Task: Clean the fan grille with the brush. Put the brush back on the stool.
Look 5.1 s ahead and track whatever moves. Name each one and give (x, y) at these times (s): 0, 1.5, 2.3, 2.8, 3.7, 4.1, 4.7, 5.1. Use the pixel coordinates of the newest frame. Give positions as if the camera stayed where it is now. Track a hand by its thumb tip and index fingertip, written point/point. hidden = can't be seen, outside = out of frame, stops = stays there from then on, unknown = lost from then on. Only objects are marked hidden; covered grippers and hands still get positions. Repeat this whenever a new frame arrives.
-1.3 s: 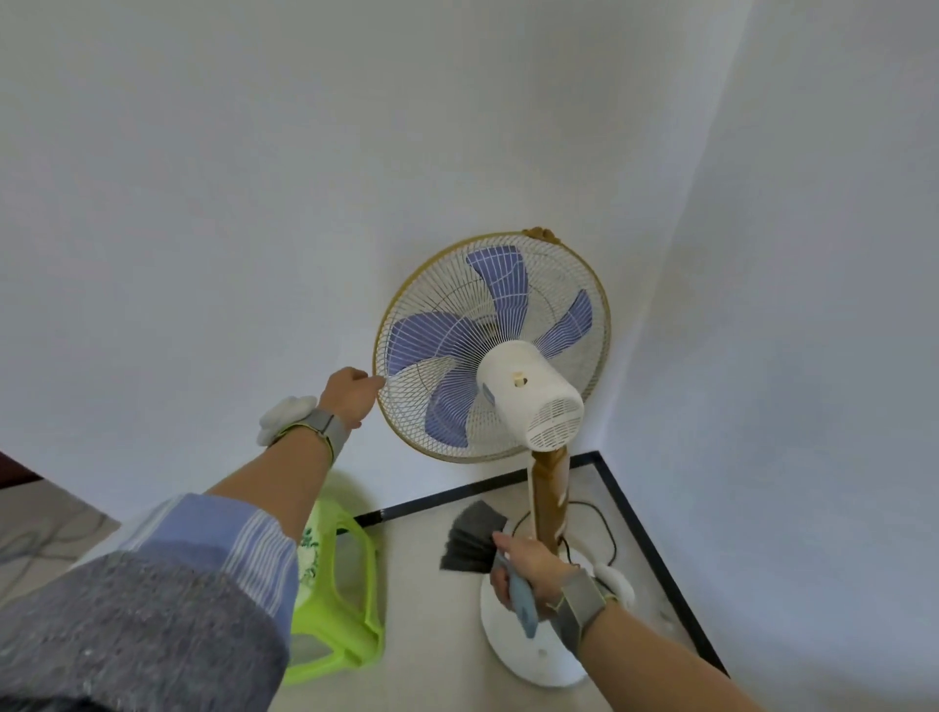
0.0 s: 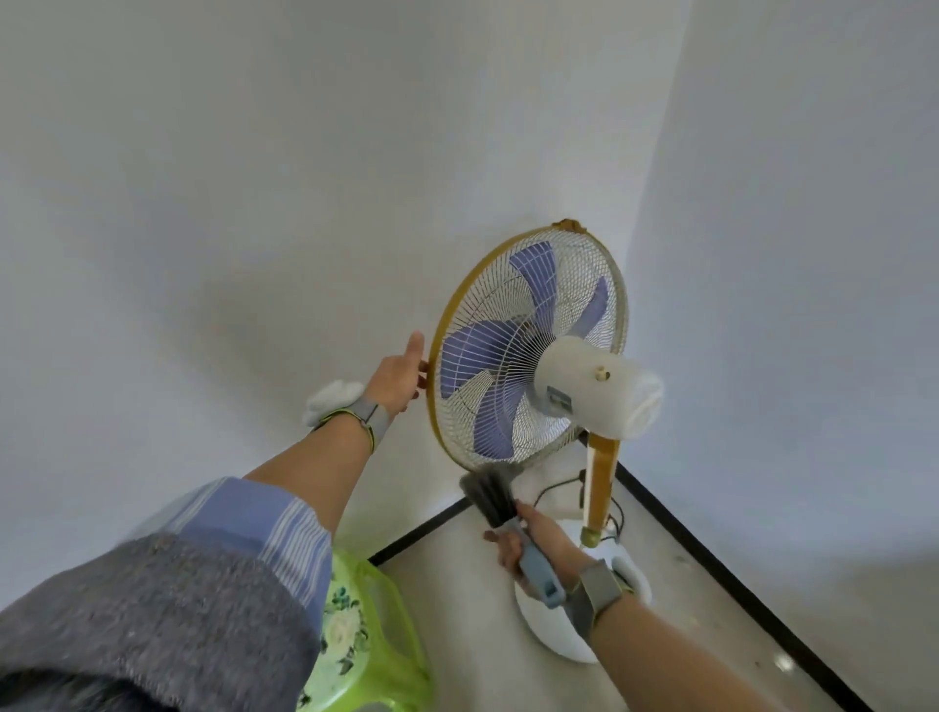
blue hand brush with dark bristles: (509, 529) (622, 278) (683, 383) (702, 349) (574, 553) (507, 604) (325, 681) (291, 630)
left hand: (416, 331)/(435, 373) (488, 327)/(459, 337) (502, 346)/(455, 344) (503, 356)/(463, 348) (395, 476)/(403, 470) (329, 556)/(334, 564) outside outside
right hand: (503, 504)/(490, 538) (617, 301)/(636, 298) (670, 400)/(682, 428) (699, 354)/(710, 381) (579, 586)/(594, 583) (508, 622)/(529, 620) (358, 709)/(362, 657) (302, 668)/(310, 630)

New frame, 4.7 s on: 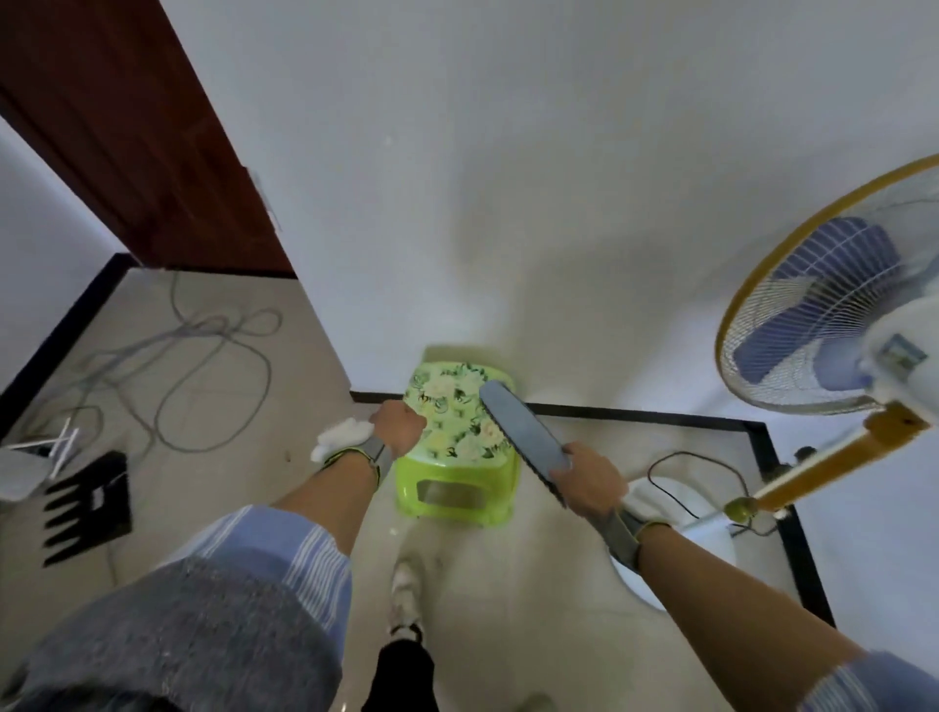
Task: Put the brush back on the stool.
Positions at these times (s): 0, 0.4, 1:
blue hand brush with dark bristles: (533, 443) (498, 399) (468, 382)
left hand: (418, 423)/(417, 430) (406, 400)/(400, 406) (438, 412)/(427, 393)
right hand: (553, 476)/(562, 448) (500, 428)/(510, 409) (481, 413)/(480, 403)

